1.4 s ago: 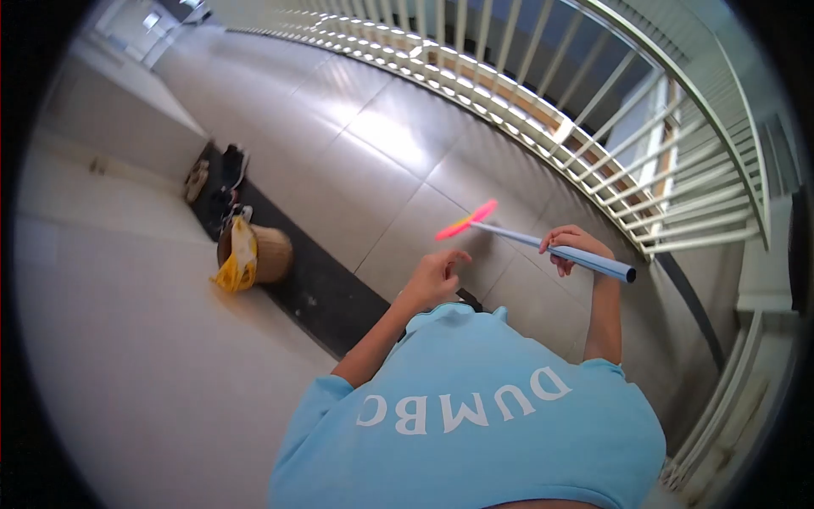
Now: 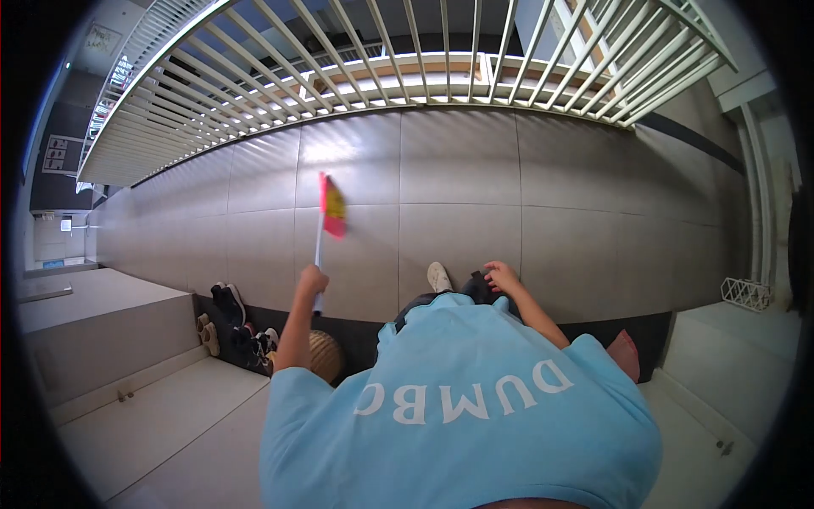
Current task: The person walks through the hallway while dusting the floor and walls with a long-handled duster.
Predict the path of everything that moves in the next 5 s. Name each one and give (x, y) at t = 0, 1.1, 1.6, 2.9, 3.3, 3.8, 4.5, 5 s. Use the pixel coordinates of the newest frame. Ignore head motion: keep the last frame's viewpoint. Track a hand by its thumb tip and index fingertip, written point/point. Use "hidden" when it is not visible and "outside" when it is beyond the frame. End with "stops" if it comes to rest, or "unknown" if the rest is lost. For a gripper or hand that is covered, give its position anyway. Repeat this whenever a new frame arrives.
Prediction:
pink broom with light blue handle: (319, 242) (400, 129) (321, 127) (289, 150) (261, 141) (209, 142) (242, 150) (333, 262)
left hand: (320, 279)/(318, 280) (374, 161)/(376, 158) (305, 177)/(307, 169) (262, 184)/(275, 176) (247, 162)/(255, 159) (218, 153)/(219, 154) (285, 208)/(286, 210) (317, 236)/(311, 239)
right hand: (492, 272)/(485, 265) (542, 173)/(536, 172) (505, 179)/(499, 179) (428, 176)/(426, 177) (420, 152)/(420, 156) (309, 108)/(308, 112) (253, 122)/(252, 122) (317, 230)/(324, 234)

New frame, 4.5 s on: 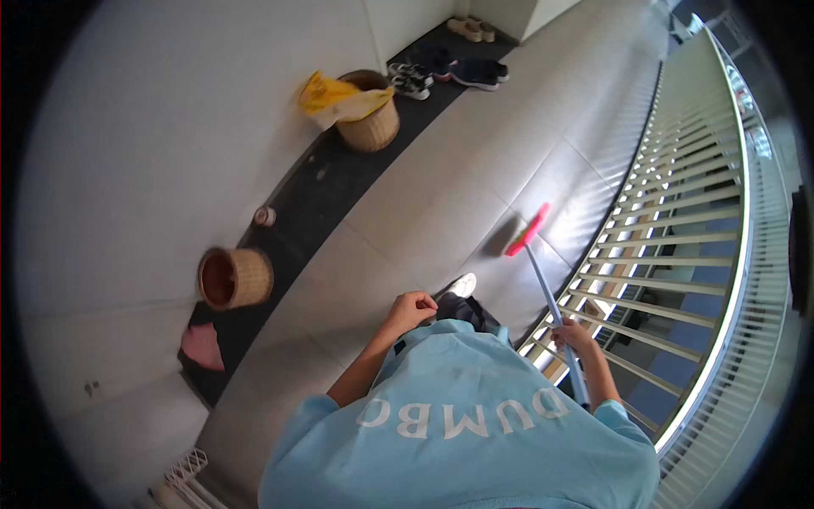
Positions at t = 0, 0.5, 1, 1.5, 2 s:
pink broom with light blue handle: (547, 293) (371, 298) (527, 220) (524, 163) (372, 156)
left hand: (436, 312)/(435, 309) (387, 323)/(388, 317) (454, 267)/(463, 256) (449, 209)/(460, 198) (391, 129)/(402, 118)
right hand: (553, 330)/(554, 329) (405, 308)/(402, 305) (552, 239)/(552, 241) (558, 187)/(557, 189) (395, 164)/(397, 170)

